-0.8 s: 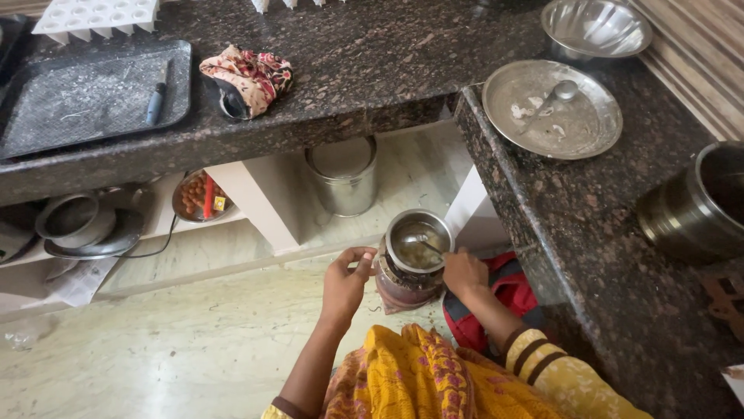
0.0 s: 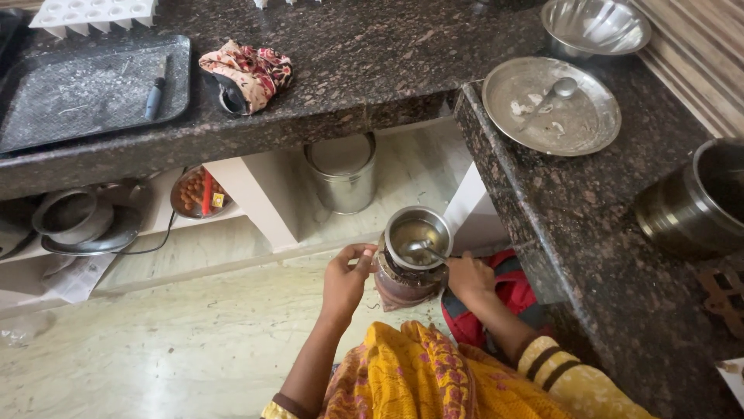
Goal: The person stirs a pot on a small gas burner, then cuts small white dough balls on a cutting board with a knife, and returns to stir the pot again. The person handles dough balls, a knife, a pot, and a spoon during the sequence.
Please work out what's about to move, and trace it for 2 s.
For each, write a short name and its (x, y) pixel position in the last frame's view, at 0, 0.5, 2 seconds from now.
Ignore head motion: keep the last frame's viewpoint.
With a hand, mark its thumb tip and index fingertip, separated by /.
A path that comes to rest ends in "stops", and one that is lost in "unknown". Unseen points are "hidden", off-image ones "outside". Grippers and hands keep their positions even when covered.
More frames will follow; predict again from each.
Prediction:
right hand: (457, 267)/(448, 265) (459, 269)/(449, 266) (464, 281)/(453, 276)

